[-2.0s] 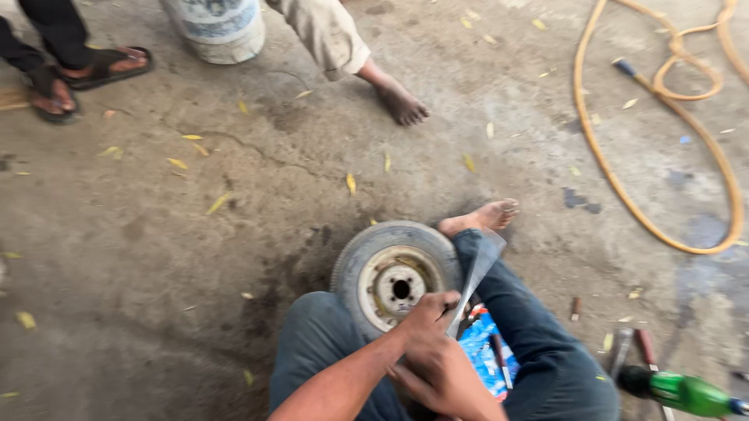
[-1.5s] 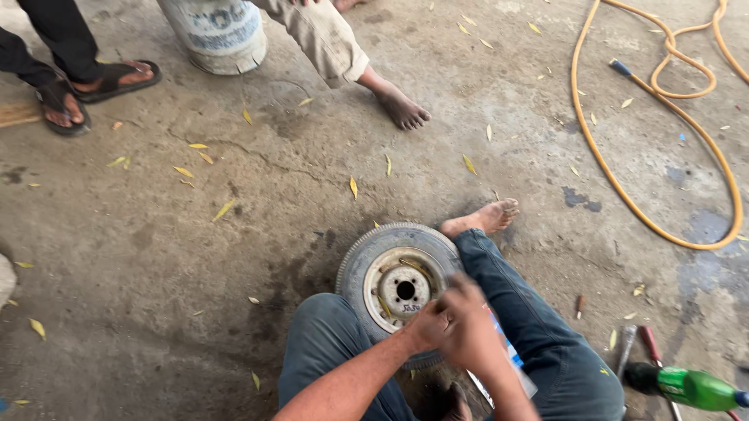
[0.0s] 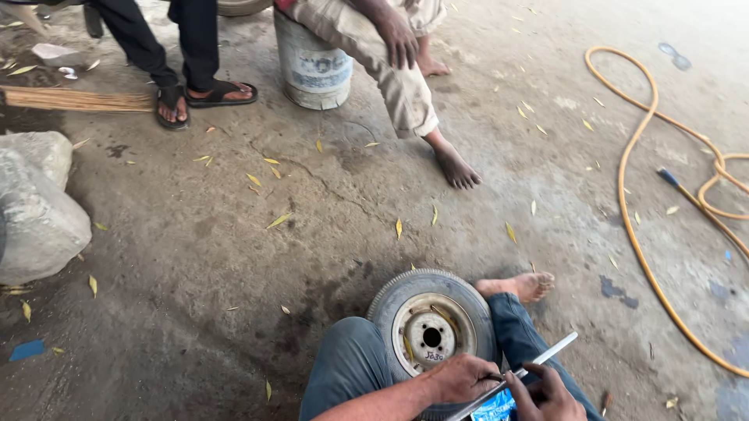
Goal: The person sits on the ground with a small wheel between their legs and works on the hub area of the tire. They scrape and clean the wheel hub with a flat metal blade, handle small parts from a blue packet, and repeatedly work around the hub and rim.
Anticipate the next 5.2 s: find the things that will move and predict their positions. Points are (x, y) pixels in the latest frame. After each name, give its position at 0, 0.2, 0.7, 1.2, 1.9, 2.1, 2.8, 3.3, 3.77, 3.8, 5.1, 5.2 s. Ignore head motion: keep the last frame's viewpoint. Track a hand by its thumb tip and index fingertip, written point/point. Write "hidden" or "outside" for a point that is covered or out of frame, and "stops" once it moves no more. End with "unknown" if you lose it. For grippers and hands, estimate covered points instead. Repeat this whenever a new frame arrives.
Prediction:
metal T-handle socket wrench: (506, 380) (525, 374) (503, 376) (508, 389) (504, 404) (513, 393) (507, 323) (500, 312) (508, 309) (509, 309) (488, 311) (490, 317)
left hand: (496, 387)/(498, 382) (503, 395)/(508, 388) (498, 387)/(504, 380) (496, 392)/(501, 386) (428, 350)/(431, 343) (436, 361)/(438, 354) (441, 372)/(446, 373) (462, 343)/(460, 338) (521, 275)/(508, 262) (521, 275)/(507, 263) (492, 295)/(474, 286) (483, 297)/(462, 288)
right hand: (500, 380)/(523, 364) (516, 382)/(538, 368) (491, 381)/(500, 374) (522, 417)/outside (507, 419)/(511, 405) (522, 408)/(526, 398) (505, 327)/(523, 337) (496, 316)/(515, 324) (498, 343)/(524, 331) (499, 347)/(523, 343) (489, 338)/(503, 323) (504, 323)/(514, 318)

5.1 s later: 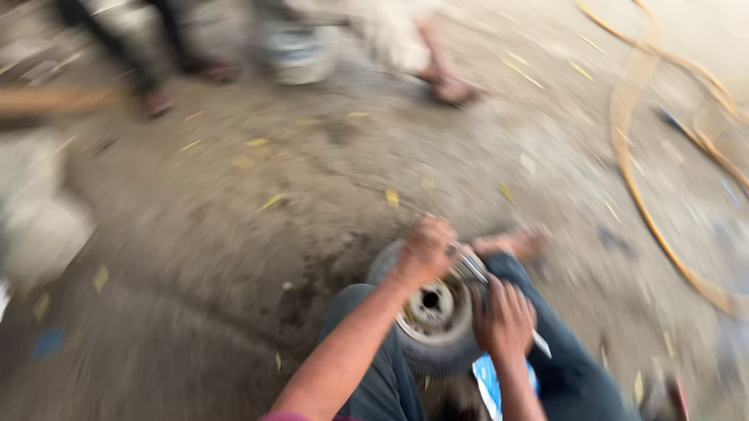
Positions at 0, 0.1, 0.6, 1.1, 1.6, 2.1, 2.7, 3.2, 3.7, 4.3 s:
metal T-handle socket wrench: (473, 268) (476, 274) (486, 259) (471, 270) (495, 257) (503, 266) (498, 275) (496, 274) (498, 262) (489, 271)
left hand: (473, 252)/(457, 245) (466, 255)/(447, 248) (505, 303)/(494, 274) (458, 280)/(441, 274) (496, 264)/(491, 235) (505, 271)/(489, 244) (489, 297)/(472, 288) (495, 265)/(483, 258) (478, 311)/(472, 296) (479, 278)/(480, 254)
right hand: (477, 293)/(490, 278) (491, 278)/(501, 273) (494, 286)/(492, 261) (508, 239)/(535, 224) (495, 283)/(503, 249) (526, 268)/(533, 281) (490, 262)/(508, 236) (499, 278)/(506, 281) (478, 267)/(509, 240) (507, 249)/(508, 248)

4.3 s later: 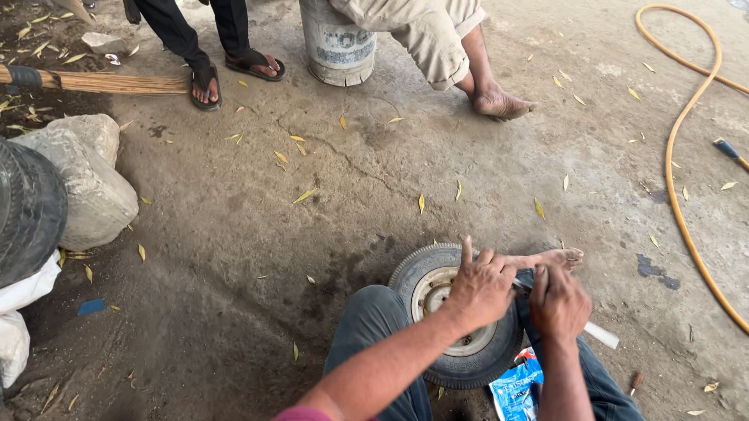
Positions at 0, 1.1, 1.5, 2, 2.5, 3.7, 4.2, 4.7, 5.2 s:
metal T-handle socket wrench: (521, 289) (524, 280) (539, 285) (529, 281) (523, 297) (534, 322) (543, 321) (551, 324) (527, 310)
left hand: (510, 295)/(513, 270) (609, 282)/(594, 256) (542, 286)/(530, 282) (556, 298)/(548, 281) (555, 299)/(553, 296) (555, 321)/(535, 319) (545, 323)/(542, 315) (538, 323)/(534, 321) (535, 314)/(518, 315)
right hand: (542, 268)/(543, 268) (505, 281)/(507, 265) (558, 260)/(569, 251) (456, 284)/(461, 258) (535, 264)/(538, 258) (479, 298)/(492, 304) (501, 309)/(507, 312) (512, 302)/(526, 299) (513, 321)/(535, 294)

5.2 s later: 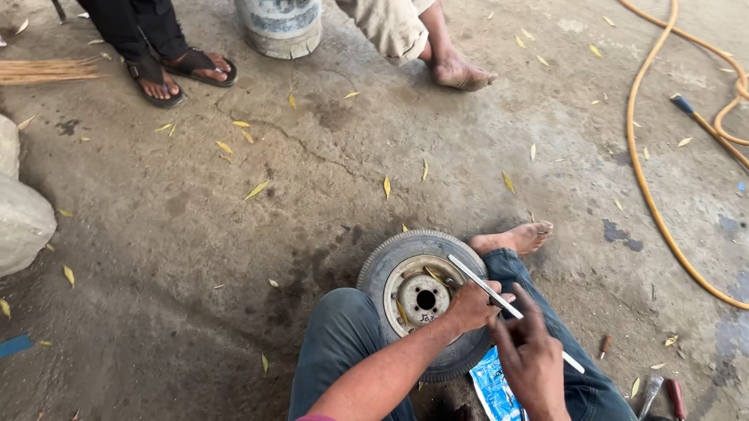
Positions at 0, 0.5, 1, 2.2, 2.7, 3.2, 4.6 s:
metal T-handle socket wrench: (501, 302) (488, 294) (504, 303) (492, 305) (483, 311) (459, 248) (483, 245)
left hand: (509, 301)/(491, 302) (495, 290)/(482, 295) (486, 305)/(478, 293) (414, 267)/(410, 266) (416, 294)/(436, 266) (423, 292)/(429, 256) (494, 198)/(479, 192)
right hand: (488, 322)/(508, 290) (527, 311)/(538, 318) (482, 303)/(509, 290) (485, 306)/(487, 301) (475, 306)/(477, 300) (451, 256)/(464, 251) (458, 281)/(490, 276)

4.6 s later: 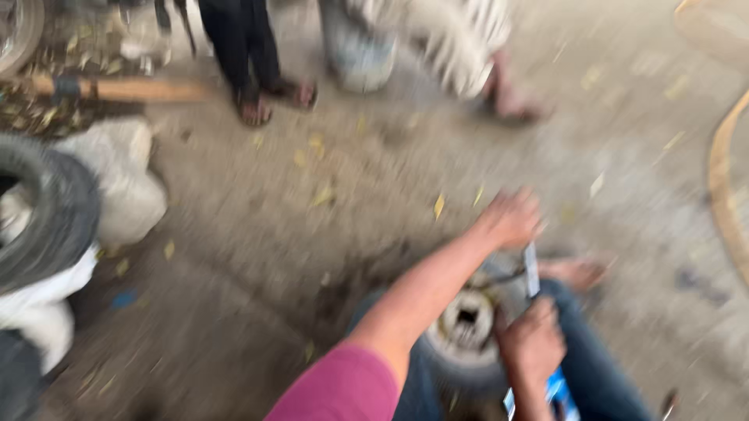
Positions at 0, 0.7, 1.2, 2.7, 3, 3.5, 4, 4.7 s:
metal T-handle socket wrench: (527, 271) (509, 272) (500, 280) (506, 290) (516, 264) (506, 274) (504, 286) (502, 273)
left hand: (542, 227)/(528, 220) (492, 286)/(478, 273) (507, 247)/(489, 237) (502, 326)/(491, 301) (525, 240)/(513, 227) (499, 317)/(485, 306) (503, 274)/(493, 257) (520, 312)/(513, 294)
right hand: (497, 302)/(531, 302) (529, 269)/(564, 272) (497, 298)/(510, 287) (499, 270)/(517, 253) (507, 277)/(520, 273) (504, 263)/(537, 239) (530, 256)/(542, 248) (411, 282)/(434, 253)

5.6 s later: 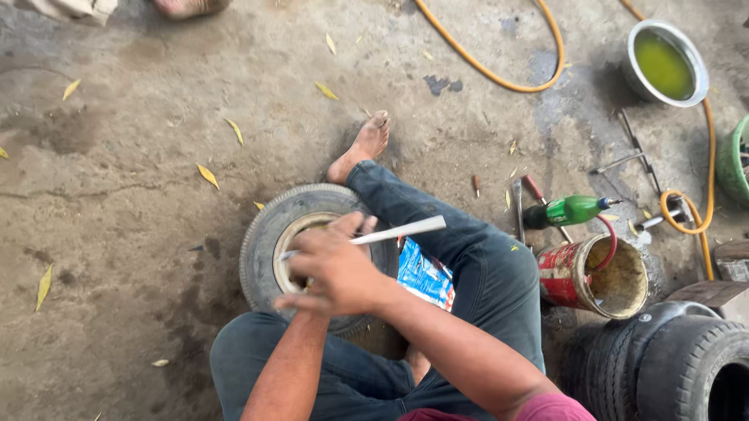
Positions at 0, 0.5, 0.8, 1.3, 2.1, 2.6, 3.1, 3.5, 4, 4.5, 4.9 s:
metal T-handle socket wrench: (357, 240) (343, 203) (354, 214) (368, 212) (372, 217) (378, 227) (366, 226) (381, 270) (390, 287) (371, 295) (305, 232)
left hand: (369, 223)/(356, 219) (352, 207)/(344, 209) (368, 214)/(362, 211) (364, 213)/(356, 222) (373, 211)/(359, 221) (377, 218)/(364, 225) (364, 219)/(355, 223) (356, 261)/(352, 241) (266, 240)/(265, 242) (288, 240)/(285, 241) (294, 242)/(294, 233)
right hand: (283, 319)/(302, 283) (332, 221)/(345, 193) (310, 239)/(296, 192) (376, 206)/(388, 208) (373, 203)/(375, 176) (387, 227)/(393, 225) (403, 244)/(426, 253) (383, 279)/(380, 265) (388, 293)/(382, 280) (372, 305)/(369, 293) (306, 256)/(294, 230)

